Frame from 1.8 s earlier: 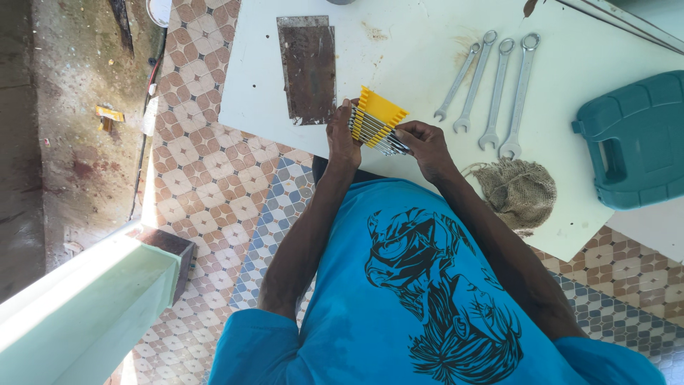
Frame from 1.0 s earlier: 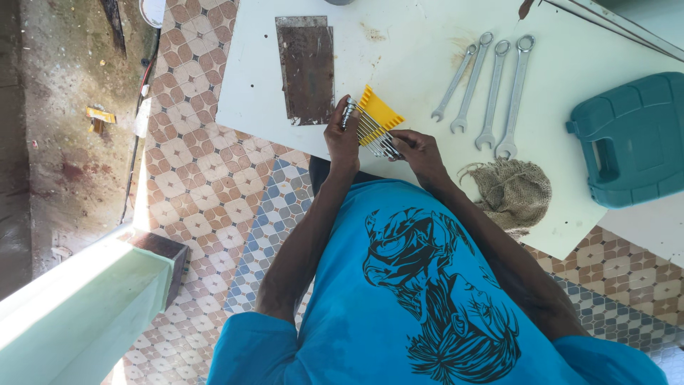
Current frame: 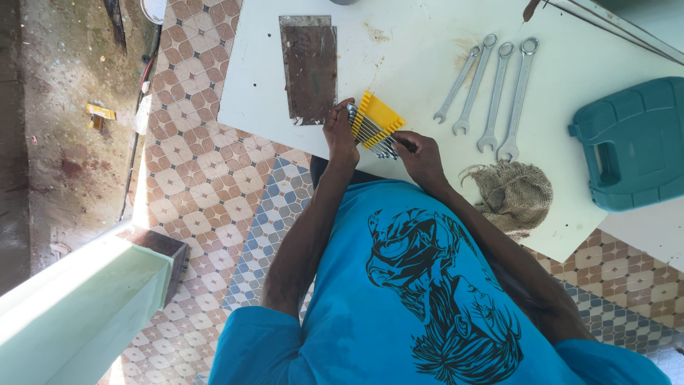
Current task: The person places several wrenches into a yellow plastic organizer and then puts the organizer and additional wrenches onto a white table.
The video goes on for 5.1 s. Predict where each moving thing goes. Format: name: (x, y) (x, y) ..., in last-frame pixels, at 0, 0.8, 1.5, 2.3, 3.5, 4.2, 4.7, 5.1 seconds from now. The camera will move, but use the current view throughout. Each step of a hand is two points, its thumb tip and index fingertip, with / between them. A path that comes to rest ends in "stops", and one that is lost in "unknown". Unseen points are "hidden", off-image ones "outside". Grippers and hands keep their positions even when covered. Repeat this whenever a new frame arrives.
smallest silver combination wrench: (456, 83) (450, 81) (376, 115) (379, 114) (378, 115) (378, 119) (374, 124) (377, 125)
left hand: (345, 107)/(353, 100) (337, 109)/(344, 107) (350, 104)/(358, 102) (354, 101)/(361, 100) (354, 103)/(360, 101) (360, 106)/(365, 104) stops
right hand: (394, 145)/(392, 136) (441, 98)/(451, 97) (396, 127)/(402, 126) (396, 130)/(399, 127) (402, 125)/(398, 130) (395, 131)/(400, 152) (396, 138)/(400, 161) (394, 142)/(404, 159)

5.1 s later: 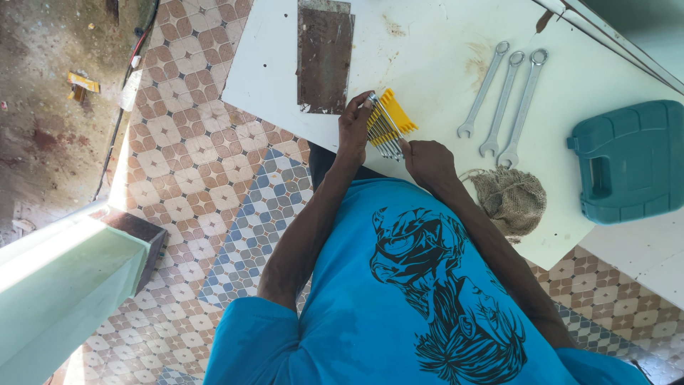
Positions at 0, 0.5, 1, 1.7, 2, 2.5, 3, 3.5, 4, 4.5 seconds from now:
yellow plastic organizer with wrenches: (388, 122) (385, 120) (388, 127) (384, 133) (383, 133) (378, 134) (375, 131) (374, 125) (382, 129) (382, 128)
medium silver combination wrench: (483, 89) (483, 89) (483, 89) (483, 89) (483, 89) (483, 89) (483, 89) (480, 90) (439, 98) (390, 120)
left hand: (369, 102)/(373, 96) (365, 98)/(371, 85) (368, 99)/(376, 96) (362, 105)/(369, 107) (364, 108)/(374, 108) (355, 105)/(364, 106) (350, 104)/(360, 105) (348, 102)/(356, 102) (359, 101)/(369, 103) (362, 102)/(372, 106)
right hand: (402, 142)/(408, 159) (400, 145)/(408, 146) (404, 144)/(397, 143) (403, 145)/(401, 145) (400, 146)/(397, 144) (394, 149)/(392, 145) (426, 127)/(431, 122) (474, 105)/(484, 104) (451, 123)/(448, 121) (406, 142)/(408, 137)

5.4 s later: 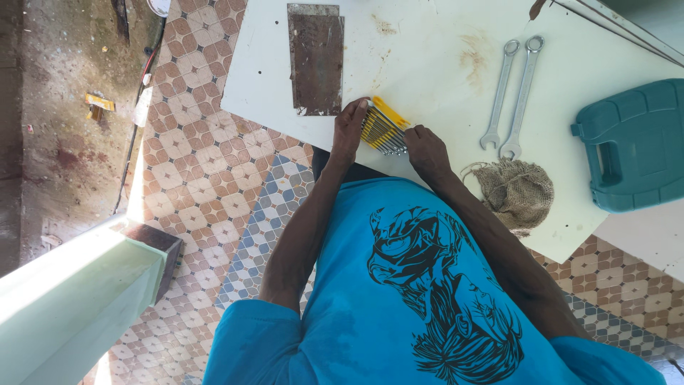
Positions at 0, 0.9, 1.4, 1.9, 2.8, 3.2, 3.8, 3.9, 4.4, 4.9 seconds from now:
yellow plastic organizer with wrenches: (384, 126) (382, 130) (382, 127) (379, 133) (378, 140) (381, 136) (385, 130) (386, 127) (388, 119) (388, 121)
large silver combination wrench: (500, 94) (500, 94) (500, 94) (500, 94) (500, 94) (500, 94) (500, 94) (500, 94) (504, 92) (447, 104)
left hand: (365, 104)/(371, 100) (363, 105)/(367, 108) (352, 103)/(363, 103) (354, 107)/(363, 107) (358, 104)/(360, 116) (363, 100)/(376, 106) (373, 97)/(380, 103) (373, 95)/(379, 101) (368, 85)/(381, 92) (370, 91)/(381, 93)
right hand: (406, 140)/(409, 138) (401, 141)/(405, 137) (405, 145)/(405, 120) (405, 145)/(401, 128) (401, 152)/(400, 139) (403, 148)/(402, 135) (402, 144)/(402, 130) (404, 139)/(406, 124) (490, 113)/(505, 107) (443, 129)/(441, 128)

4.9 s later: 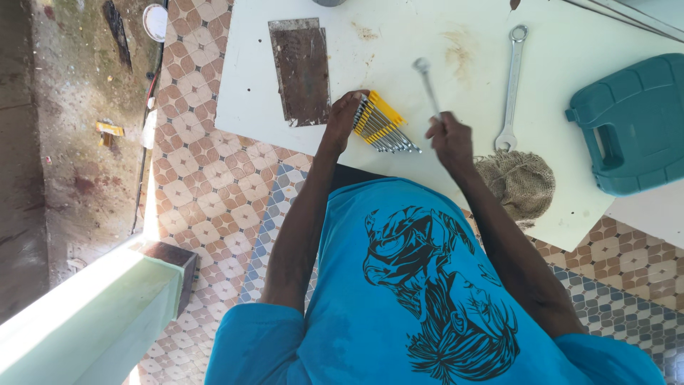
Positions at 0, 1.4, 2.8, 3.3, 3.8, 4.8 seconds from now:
large silver combination wrench: (433, 99) (384, 114) (382, 124) hidden hidden hidden
largest silver combination wrench: (512, 89) (512, 89) (512, 89) (512, 89) (508, 88) (382, 114)
left hand: (358, 96)/(370, 96) (360, 88)/(369, 103) (350, 97)/(354, 112) (354, 97)/(363, 102) (357, 96)/(364, 102) (348, 90)/(356, 112)
right hand: (434, 124)/(433, 124) (401, 132)/(403, 128) (400, 142)/(396, 130) (405, 139)/(404, 126) (500, 112)/(515, 108) (403, 136)/(408, 132)

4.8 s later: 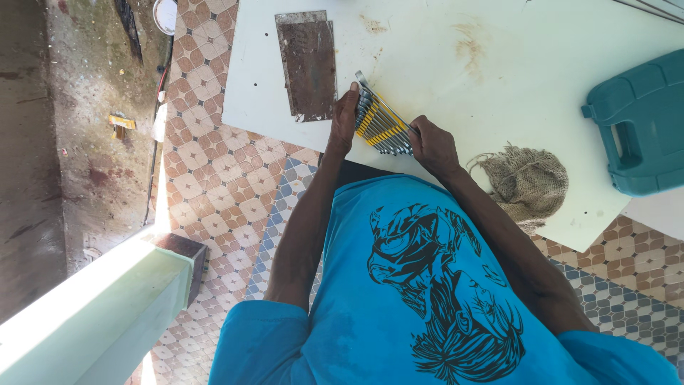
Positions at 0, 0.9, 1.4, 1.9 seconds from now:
left hand: (355, 84)/(362, 107) (360, 82)/(371, 99) (370, 83)/(370, 106) (365, 85)/(362, 107)
right hand: (410, 131)/(415, 128) (406, 136)/(409, 146) (406, 133)/(413, 137) (402, 139)/(402, 131)

